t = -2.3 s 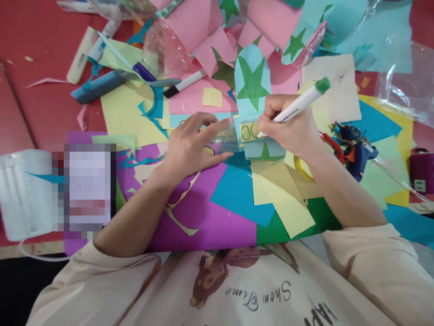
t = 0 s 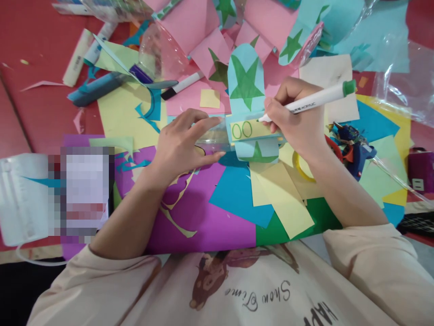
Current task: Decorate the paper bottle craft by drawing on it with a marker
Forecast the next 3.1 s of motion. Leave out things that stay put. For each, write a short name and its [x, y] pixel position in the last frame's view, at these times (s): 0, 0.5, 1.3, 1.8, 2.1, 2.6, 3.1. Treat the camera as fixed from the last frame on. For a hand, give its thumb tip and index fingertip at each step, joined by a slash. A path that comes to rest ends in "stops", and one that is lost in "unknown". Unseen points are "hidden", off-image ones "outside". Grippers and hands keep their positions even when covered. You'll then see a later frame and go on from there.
white marker with green end: [309, 102] [300, 108] [297, 107] [307, 102] [301, 105] [307, 102] [302, 105]
right hand: [262, 101]/[281, 119] [256, 106]/[277, 123] [258, 120]/[283, 126] [264, 100]/[282, 118] [256, 103]/[280, 119] [266, 107]/[287, 119] [258, 116]/[287, 124]

